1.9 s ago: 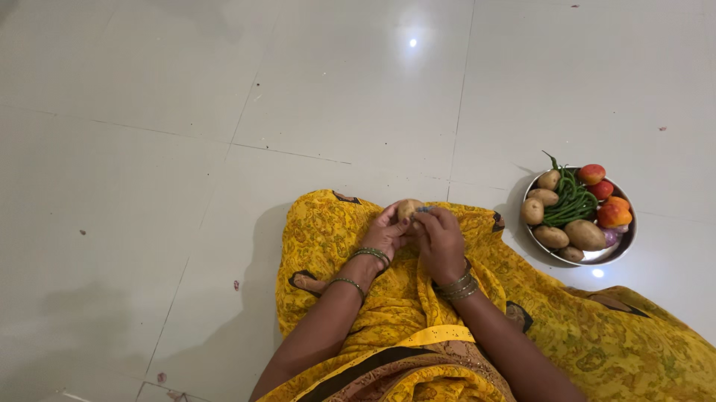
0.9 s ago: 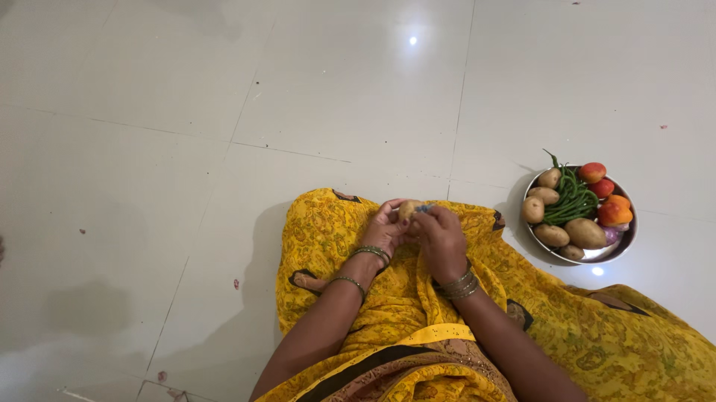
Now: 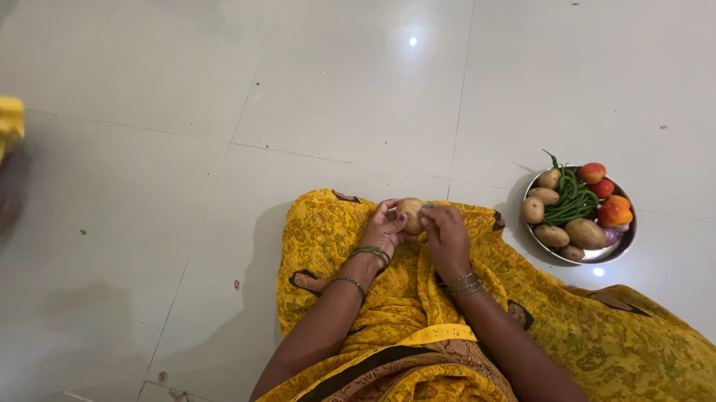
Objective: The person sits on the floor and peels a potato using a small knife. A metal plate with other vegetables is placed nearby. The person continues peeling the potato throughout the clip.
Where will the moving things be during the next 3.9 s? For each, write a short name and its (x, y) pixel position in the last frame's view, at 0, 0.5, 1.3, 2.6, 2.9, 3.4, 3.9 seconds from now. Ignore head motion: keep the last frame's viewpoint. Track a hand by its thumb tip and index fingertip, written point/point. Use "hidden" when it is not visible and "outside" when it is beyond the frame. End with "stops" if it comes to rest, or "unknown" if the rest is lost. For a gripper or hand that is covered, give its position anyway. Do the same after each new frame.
light brown potato: (411, 216) (419, 227) (418, 229) (414, 216) (409, 211) (419, 225) (412, 214)
left hand: (407, 213)/(404, 202) (413, 224)/(416, 210) (411, 225)/(416, 210) (407, 217)/(410, 199) (406, 214)/(407, 196) (414, 225)/(418, 206) (407, 214)/(406, 201)

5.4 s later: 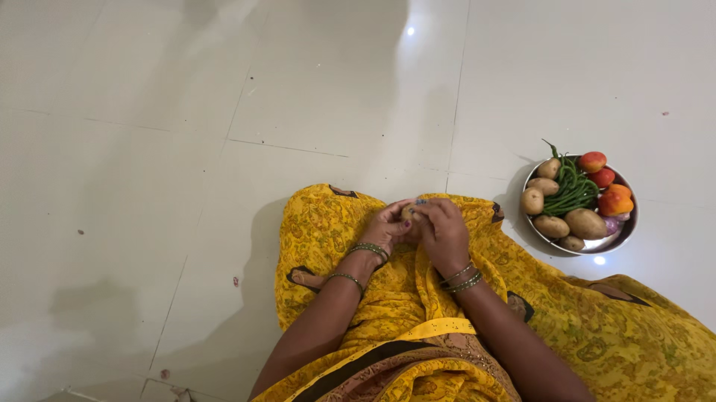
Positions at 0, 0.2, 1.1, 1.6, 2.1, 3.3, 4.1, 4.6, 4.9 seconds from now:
right hand: (418, 215)/(419, 208) (427, 208)/(425, 204) (425, 210)/(425, 204) (423, 212)/(425, 206) (431, 206)/(430, 203) (422, 213)/(424, 207) (432, 210)/(431, 205) (420, 217)/(421, 208) (434, 206)/(431, 203)

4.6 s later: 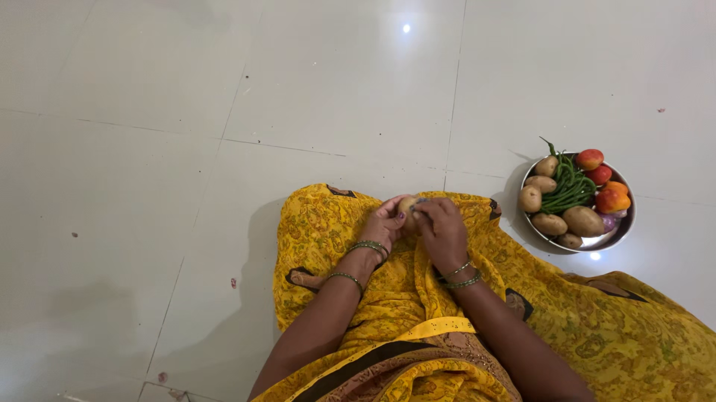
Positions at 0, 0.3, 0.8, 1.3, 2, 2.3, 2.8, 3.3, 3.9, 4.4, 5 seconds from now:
right hand: (418, 215)/(419, 206) (432, 204)/(429, 201) (427, 209)/(428, 204) (431, 205)/(429, 202) (418, 213)/(417, 205) (424, 208)/(423, 203) (414, 216)/(415, 208) (429, 202)/(426, 197) (417, 212)/(417, 205) (415, 217)/(416, 209) (428, 209)/(428, 204)

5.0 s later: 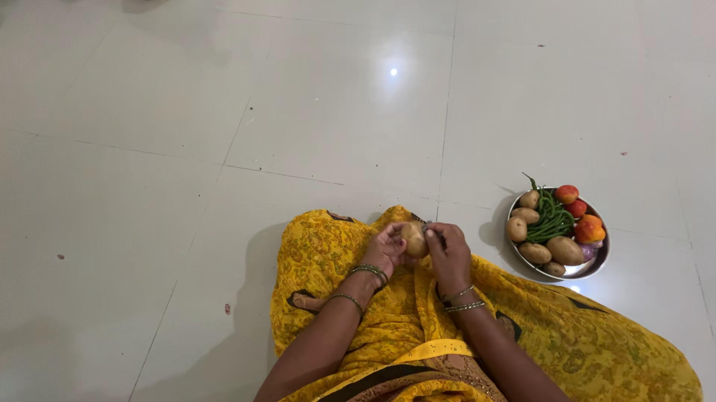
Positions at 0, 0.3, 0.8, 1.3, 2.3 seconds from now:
right hand: (427, 233)/(427, 229) (411, 242)/(412, 234) (429, 231)/(426, 227) (419, 237)/(419, 230) (427, 234)/(427, 228)

